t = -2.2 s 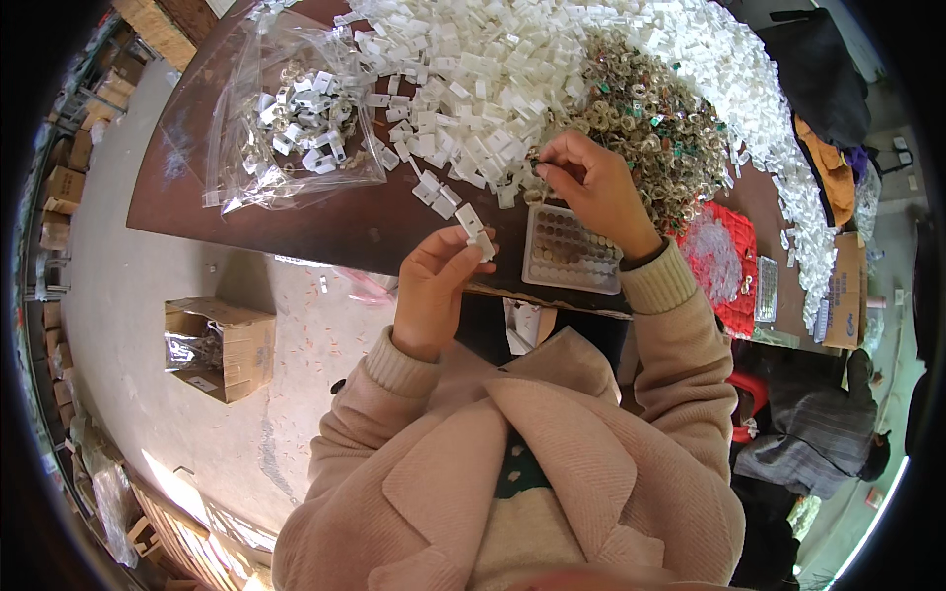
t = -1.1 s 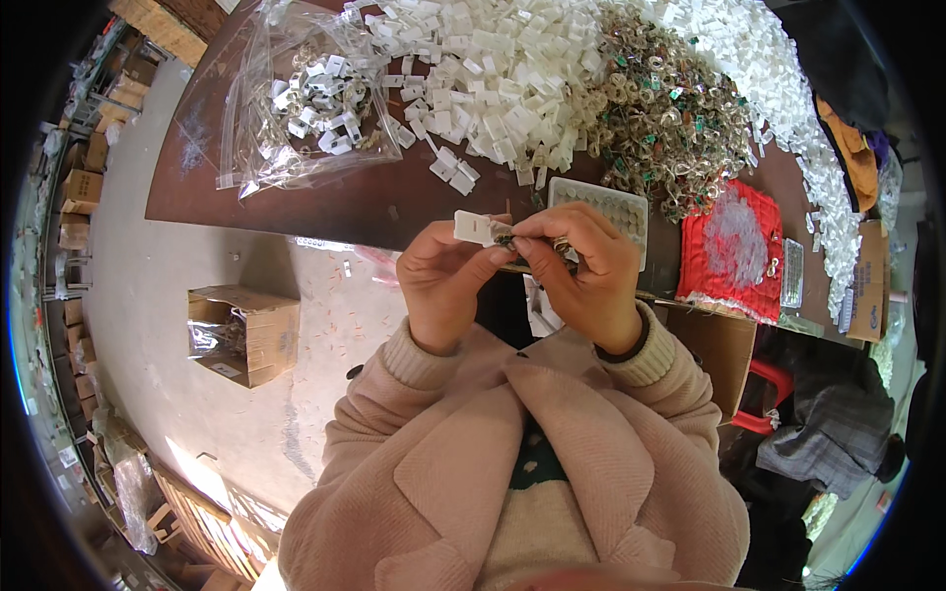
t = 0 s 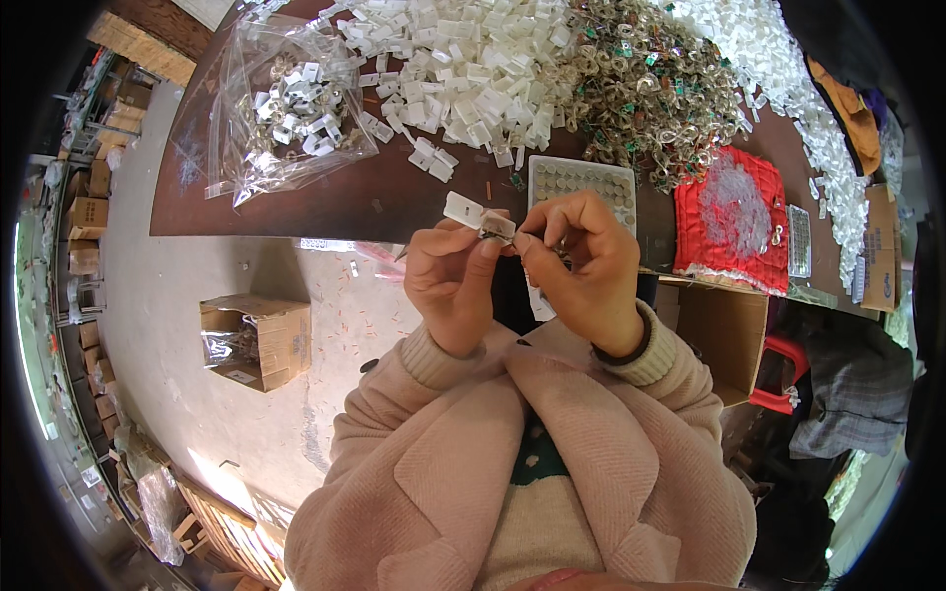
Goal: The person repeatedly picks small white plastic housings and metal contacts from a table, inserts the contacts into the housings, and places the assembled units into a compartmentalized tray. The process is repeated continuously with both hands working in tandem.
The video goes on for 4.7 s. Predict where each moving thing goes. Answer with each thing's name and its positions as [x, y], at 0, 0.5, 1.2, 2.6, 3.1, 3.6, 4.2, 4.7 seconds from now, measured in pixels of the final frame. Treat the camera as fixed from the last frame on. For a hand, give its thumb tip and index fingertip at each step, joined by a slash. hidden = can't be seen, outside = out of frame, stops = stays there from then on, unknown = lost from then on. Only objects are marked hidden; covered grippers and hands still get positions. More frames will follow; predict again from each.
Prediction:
white hinged plastic housing: [479, 217] [487, 218] [515, 228] [512, 223] [534, 228] [542, 250] [542, 240] [538, 250]
coiled LED wire with circuit board: [559, 256] [540, 261] [524, 280] [525, 280] [543, 284] [542, 288] [536, 299] [545, 302]
left hand: [489, 244]/[463, 232] [489, 248]/[475, 233] [502, 250]/[497, 235] [500, 243]/[499, 230] [517, 245]/[518, 232] [528, 248]/[526, 235] [518, 253]/[522, 243] [517, 249]/[527, 233]
right hand: [525, 242]/[549, 237] [520, 262]/[518, 238] [580, 218]/[577, 202] [640, 234]/[639, 223] [628, 226]/[629, 214] [561, 250]/[564, 240] [566, 236]/[559, 211] [554, 264]/[553, 244]

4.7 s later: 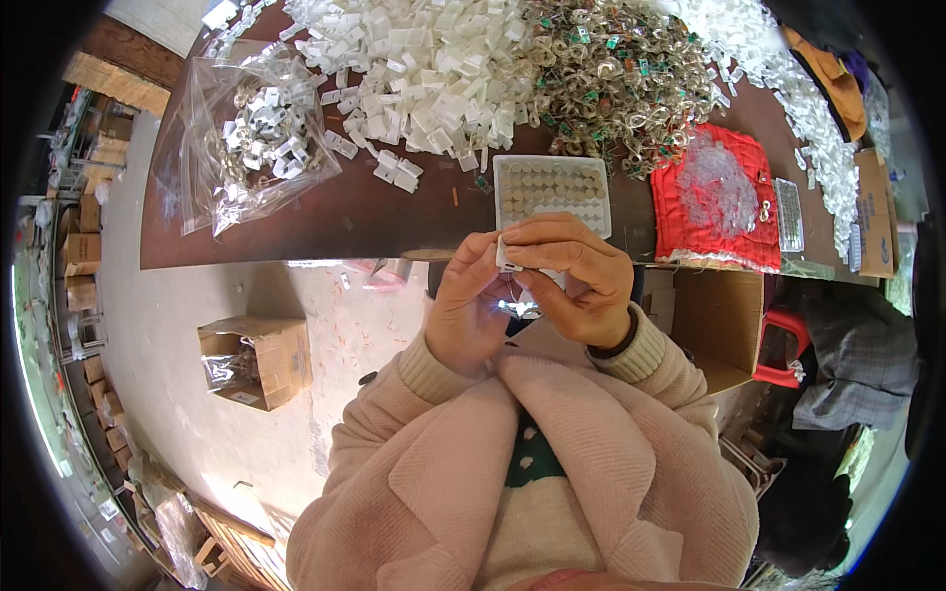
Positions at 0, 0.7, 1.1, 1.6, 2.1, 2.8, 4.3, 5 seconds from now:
white hinged plastic housing: [506, 254] [503, 252] [498, 260] [543, 279] [543, 277] [541, 271] hidden hidden
coiled LED wire with circuit board: [519, 306] [514, 308] [514, 317] [545, 326] [542, 322] [549, 320] [450, 268] [459, 301]
coiled LED wire with circuit board: hidden hidden hidden hidden hidden hidden [437, 184] [479, 247]
left hand: [485, 254]/[495, 237] [475, 253]/[491, 236] [480, 255]/[495, 256] [526, 270]/[530, 260] [526, 269]/[534, 262] [522, 271]/[522, 256] [426, 206]/[435, 193] [464, 242]/[470, 226]
right hand: [522, 267]/[516, 248] [517, 272]/[513, 255] [528, 279]/[518, 260] [641, 238]/[649, 225] [637, 236]/[640, 226] [560, 269]/[563, 253] [462, 178]/[448, 169] [496, 255]/[476, 231]

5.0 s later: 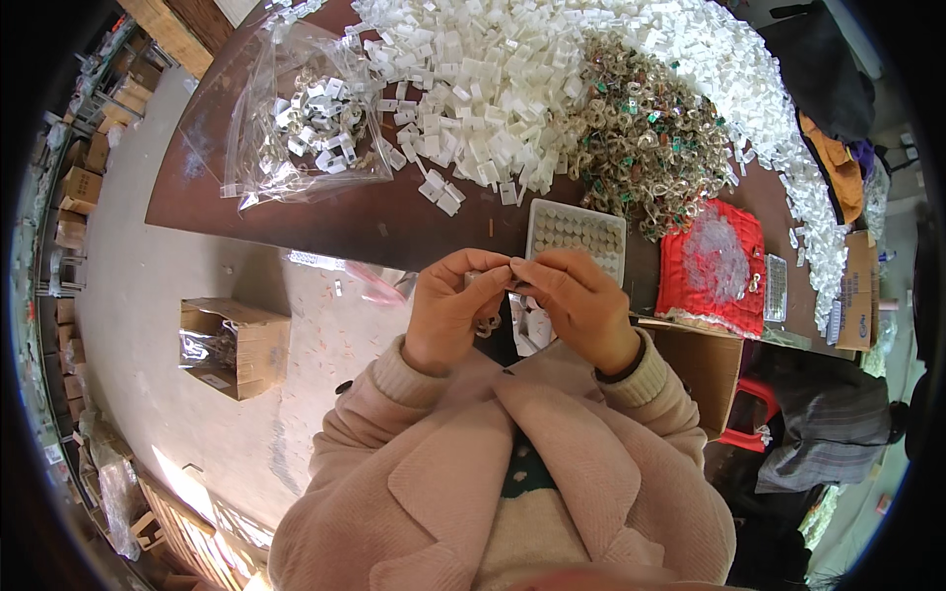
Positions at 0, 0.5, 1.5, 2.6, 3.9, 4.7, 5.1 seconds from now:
coiled LED wire with circuit board: [485, 324] hidden hidden [505, 322] [504, 336] [513, 322] hidden
white hinged plastic housing: hidden hidden [518, 262] [507, 268] [518, 245] [502, 255] [498, 250]
coiled LED wire with circuit board: [514, 278] [521, 263] [564, 285] [579, 302] [524, 280] [566, 306] [552, 303]
left hand: [500, 271]/[506, 257] [424, 193]/[436, 179] [526, 287]/[522, 265] [516, 294]/[501, 276] [508, 282]/[512, 256] [508, 286]/[489, 264] [499, 277]/[484, 259]
right hand: [528, 287]/[520, 262] [534, 277]/[528, 256] [572, 285]/[569, 272] [542, 293]/[547, 279] [546, 299]/[544, 277] [532, 297]/[537, 268] [525, 295]/[535, 271]

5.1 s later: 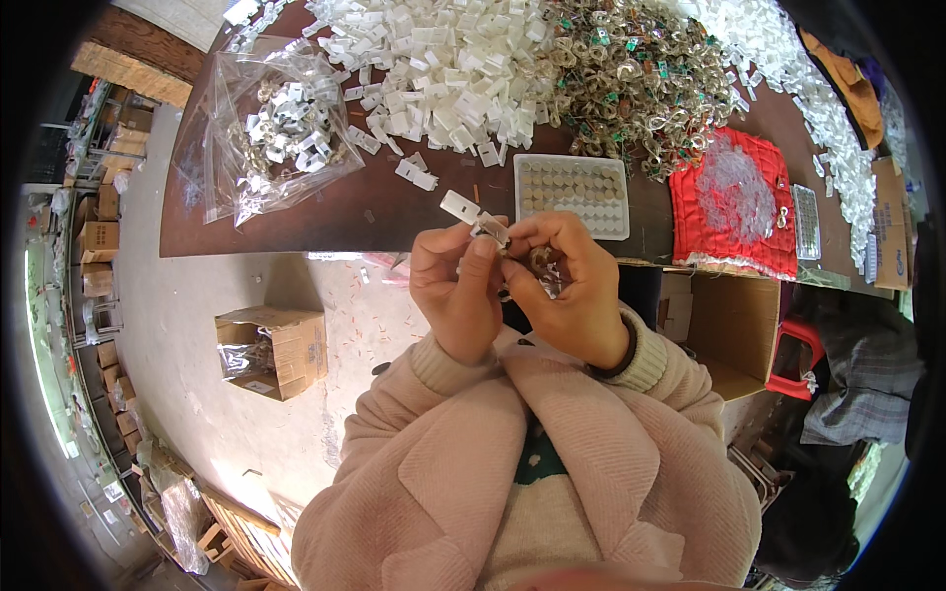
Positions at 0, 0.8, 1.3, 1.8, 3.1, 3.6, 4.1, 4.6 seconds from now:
white hinged plastic housing: [475, 217] [506, 228] [513, 229] [523, 216] [506, 221] [518, 227] [524, 212] [542, 238]
coiled LED wire with circuit board: [542, 266] [541, 275] [523, 287] [531, 280] [516, 285] [528, 284] [536, 290] [544, 296]
left hand: [481, 246]/[461, 229] [500, 253]/[489, 238] [501, 243]/[500, 237] [505, 233]/[506, 215] [488, 235]/[495, 228] [506, 241]/[509, 234] [503, 231]/[512, 225] [522, 242]/[528, 239]
right hand: [512, 261]/[517, 234] [539, 272]/[533, 249] [591, 201]/[582, 182] [570, 224]/[573, 208] [568, 219]/[557, 203] [538, 235]/[535, 227] [537, 265]/[541, 233] [561, 226]/[558, 206]

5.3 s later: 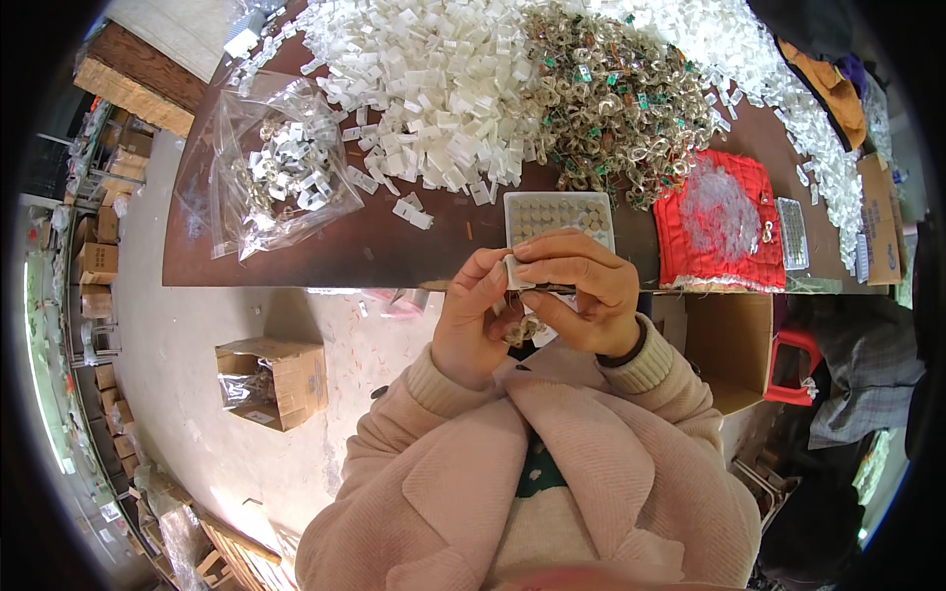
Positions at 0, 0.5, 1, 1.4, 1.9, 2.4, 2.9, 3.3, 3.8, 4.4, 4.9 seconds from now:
white hinged plastic housing: [516, 273] [505, 257] [474, 263] [471, 265] [514, 136] [572, 181] [553, 253] [562, 258] [564, 265] [561, 287] [533, 285]
coiled LED wire with circuit board: [520, 328] [507, 305] [486, 310] [491, 319] [535, 210] [577, 250] [553, 306] [566, 308] [559, 316] [530, 331] [513, 332]
left hand: [491, 267]/[500, 259] [517, 281]/[516, 249] [450, 253]/[467, 248] [452, 264]/[477, 262] [498, 109]/[465, 59] [558, 180]/[566, 125] [547, 251]/[551, 218] [548, 253]/[560, 227] [547, 264]/[555, 247] [546, 277]/[547, 268] [525, 289]/[529, 273]
right hand: [529, 294]/[525, 274] [517, 284]/[520, 261] [693, 164]/[791, 54] [624, 297]/[623, 282] [681, 226]/[682, 213] [688, 227]/[687, 219] [701, 227]/[701, 219] [721, 224]/[720, 221] [640, 263]/[626, 242] [587, 288]/[558, 251] [552, 286]/[557, 275]

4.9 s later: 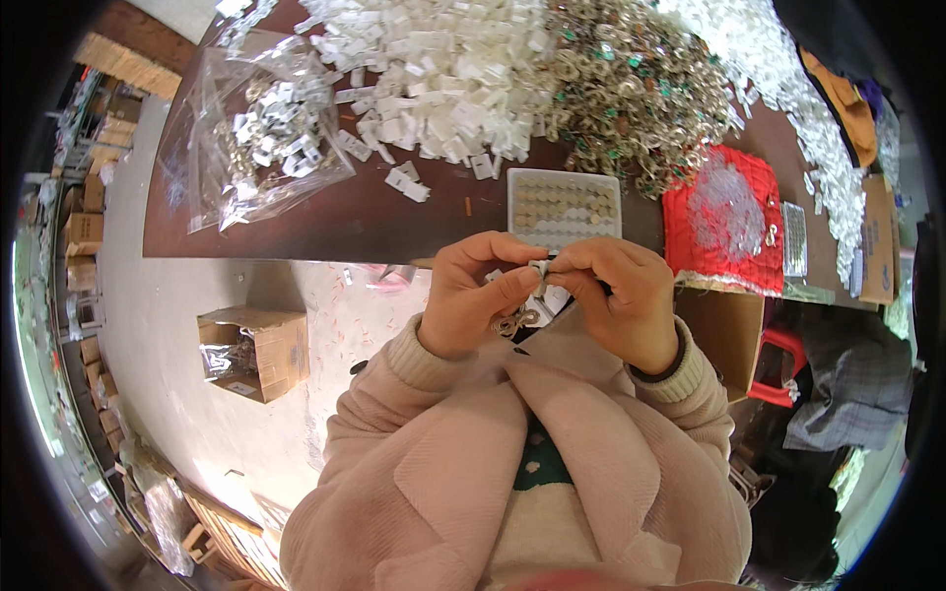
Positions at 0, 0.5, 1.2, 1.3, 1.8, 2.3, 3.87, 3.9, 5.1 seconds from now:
white hinged plastic housing: hidden hidden [340, 262] [318, 269] hidden hidden hidden hidden hidden
white hinged plastic housing: [538, 272] [381, 277] [370, 257] [347, 267] [429, 309] hidden [507, 259] [507, 260] [490, 262]
coiled LED wire with circuit board: [513, 321] [400, 318] [395, 302] [377, 306] [441, 353] [486, 335] [539, 314] [539, 314] [540, 306]
white hinged plastic housing: [406, 185] [406, 185] [409, 170] [409, 171] [465, 282] [497, 263] [537, 233] [537, 234] [510, 214]
coiled LED wire with circuit board: hidden hidden hidden hidden hidden [652, 183] [628, 266] [627, 266] [574, 261]
left hand: [528, 275]/[533, 258] [364, 263]/[380, 260] [366, 256]/[373, 242] [341, 264]/[348, 252] [458, 308]/[460, 285] [487, 275]/[502, 265] [547, 254]/[544, 225] [548, 255]/[542, 225] [515, 238]/[497, 229]
right hand: [558, 274]/[566, 264] [428, 204]/[431, 176] [406, 215]/[399, 179] [399, 216]/[399, 182] [459, 299]/[454, 269] [660, 204]/[652, 186] [599, 255]/[608, 237] [596, 255]/[605, 238] [553, 265]/[559, 244]

